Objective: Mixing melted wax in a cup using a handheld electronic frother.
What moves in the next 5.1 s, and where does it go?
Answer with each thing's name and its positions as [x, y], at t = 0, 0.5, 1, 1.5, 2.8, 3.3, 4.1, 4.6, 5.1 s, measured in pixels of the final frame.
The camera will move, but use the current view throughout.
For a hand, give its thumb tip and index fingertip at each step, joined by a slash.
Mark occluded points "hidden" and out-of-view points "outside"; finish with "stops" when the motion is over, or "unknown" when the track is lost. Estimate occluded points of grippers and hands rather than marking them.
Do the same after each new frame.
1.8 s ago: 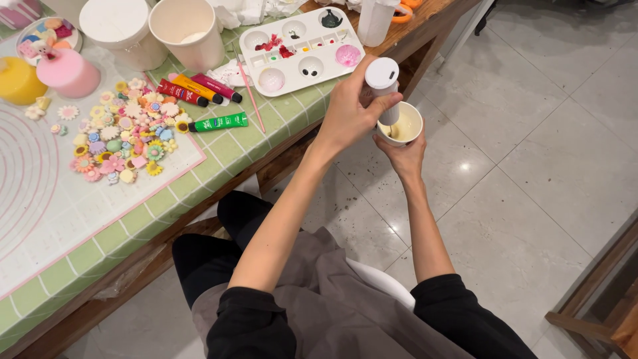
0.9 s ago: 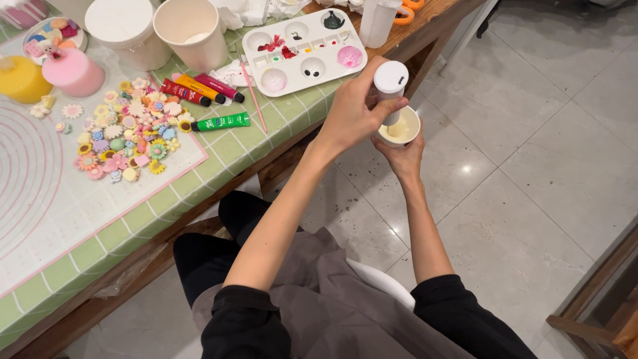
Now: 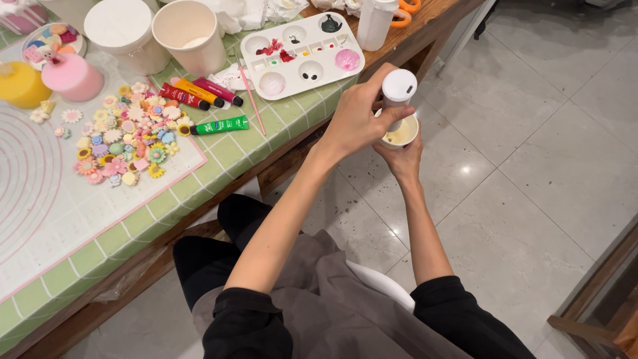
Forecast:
white handheld electric frother: [397, 98] [395, 98] [397, 100] [398, 100] [386, 99] [383, 103] [388, 105] [387, 108] [382, 109]
paper cup of pale yellow wax: [400, 132] [399, 132] [400, 132] [400, 133] [397, 132] [397, 132] [397, 134] [388, 138] [388, 139]
left hand: [414, 109]/[404, 82] [413, 107]/[403, 82] [415, 111]/[405, 84] [416, 110]/[407, 83] [403, 105]/[392, 81] [399, 109]/[389, 88] [406, 113]/[396, 90] [404, 118]/[395, 91] [399, 119]/[389, 90]
right hand: [371, 140]/[401, 112] [372, 140]/[400, 112] [370, 140]/[401, 112] [369, 141]/[399, 114] [370, 140]/[396, 116] [370, 141]/[397, 116] [367, 142]/[396, 115] [356, 144]/[388, 111] [356, 141]/[389, 114]

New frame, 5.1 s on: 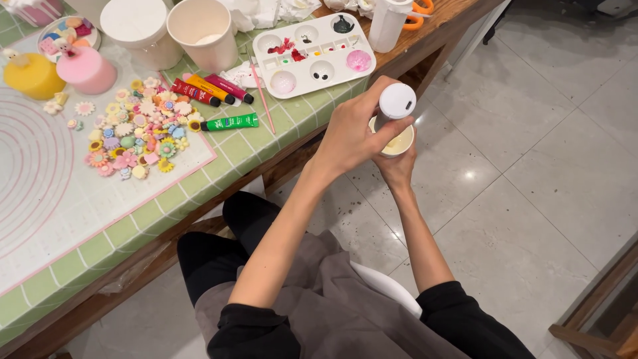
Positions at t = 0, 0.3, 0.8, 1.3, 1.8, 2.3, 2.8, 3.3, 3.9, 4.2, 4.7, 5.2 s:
white handheld electric frother: [394, 112] [396, 113] [397, 115] [394, 113] [392, 112] [394, 113] [396, 114] [395, 113] [394, 113] [394, 114] [381, 102] [335, 57]
paper cup of pale yellow wax: [396, 142] [397, 143] [399, 143] [398, 142] [399, 141] [399, 141] [399, 142] [400, 142] [399, 142] [399, 142] [391, 135] [369, 116]
left hand: [410, 122]/[401, 93] [414, 125]/[405, 96] [413, 129]/[406, 100] [410, 123]/[402, 98] [408, 121]/[398, 95] [411, 122]/[402, 96] [414, 123]/[404, 97] [412, 123]/[403, 96] [410, 123]/[401, 98] [411, 124]/[403, 97] [398, 112]/[387, 84] [351, 62]/[338, 23]
right hand: [363, 143]/[398, 116] [364, 143]/[396, 116] [367, 142]/[399, 117] [367, 145]/[400, 119] [369, 145]/[401, 120] [368, 145]/[399, 122] [367, 145]/[401, 120] [369, 146]/[402, 121] [371, 147]/[401, 123] [368, 147]/[401, 122] [362, 141]/[394, 114] [344, 130]/[370, 98]

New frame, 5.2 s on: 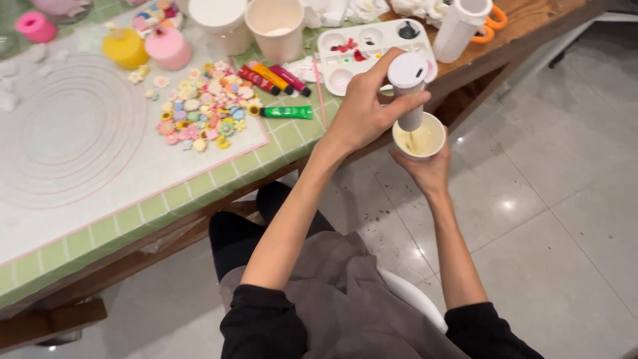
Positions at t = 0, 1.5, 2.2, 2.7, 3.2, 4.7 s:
white handheld electric frother: [409, 91] outside outside outside outside outside
paper cup of pale yellow wax: [420, 139] [378, 53] [347, 40] [334, 16] outside [217, 22]
left hand: [425, 98]/[416, 58] outside outside outside outside outside
right hand: [393, 150]/[423, 121] [351, 81]/[377, 37] [322, 67]/[347, 23] [306, 36]/outside [288, 25]/outside [201, 43]/outside

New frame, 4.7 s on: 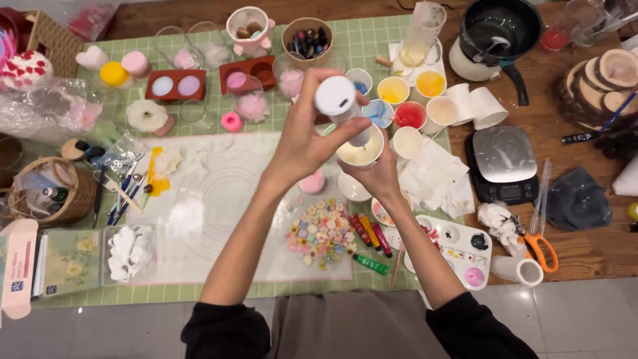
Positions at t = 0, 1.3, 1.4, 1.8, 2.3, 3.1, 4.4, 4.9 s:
white handheld electric frother: [345, 110] [308, 56] [303, 54] [285, 40] [285, 26] [290, 17] [354, 7] [364, 12]
paper cup of pale yellow wax: [361, 148] [331, 108] [328, 107] [328, 94] [325, 84] [327, 77] [375, 70] [389, 73]
left hand: [366, 123]/[347, 83] [320, 58]/[308, 35] [316, 56]/[307, 35] [294, 36]/[282, 14] [294, 25]/[284, 2] [300, 15]/outside [374, 15]/outside [383, 19]/outside
right hand: [340, 160]/[364, 124] [314, 127]/[335, 88] [312, 126]/[333, 85] [311, 112]/[329, 76] [307, 102]/[326, 66] [308, 95]/[326, 61] [350, 84]/[376, 56] [364, 86]/[391, 59]

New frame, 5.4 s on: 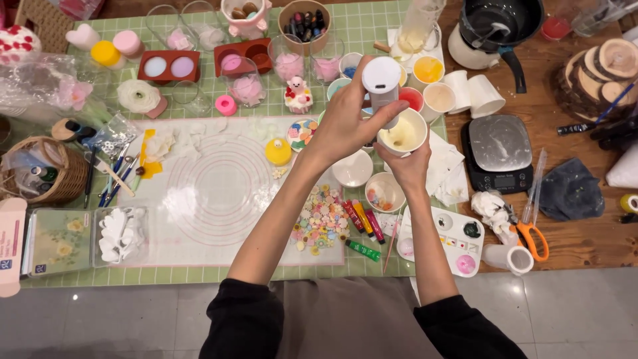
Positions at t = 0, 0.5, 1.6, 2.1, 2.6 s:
white handheld electric frother: [384, 92] [347, 87] [356, 84] [355, 82] [367, 80]
paper cup of pale yellow wax: [403, 133] [377, 124] [381, 123] [383, 120] [390, 119]
left hand: [404, 106]/[388, 66] [368, 101]/[353, 70] [375, 96]/[360, 66] [376, 98]/[358, 67] [389, 98]/[372, 62]
right hand: [375, 144]/[405, 116] [351, 139]/[375, 108] [355, 135]/[383, 103] [358, 131]/[384, 102] [364, 131]/[391, 101]

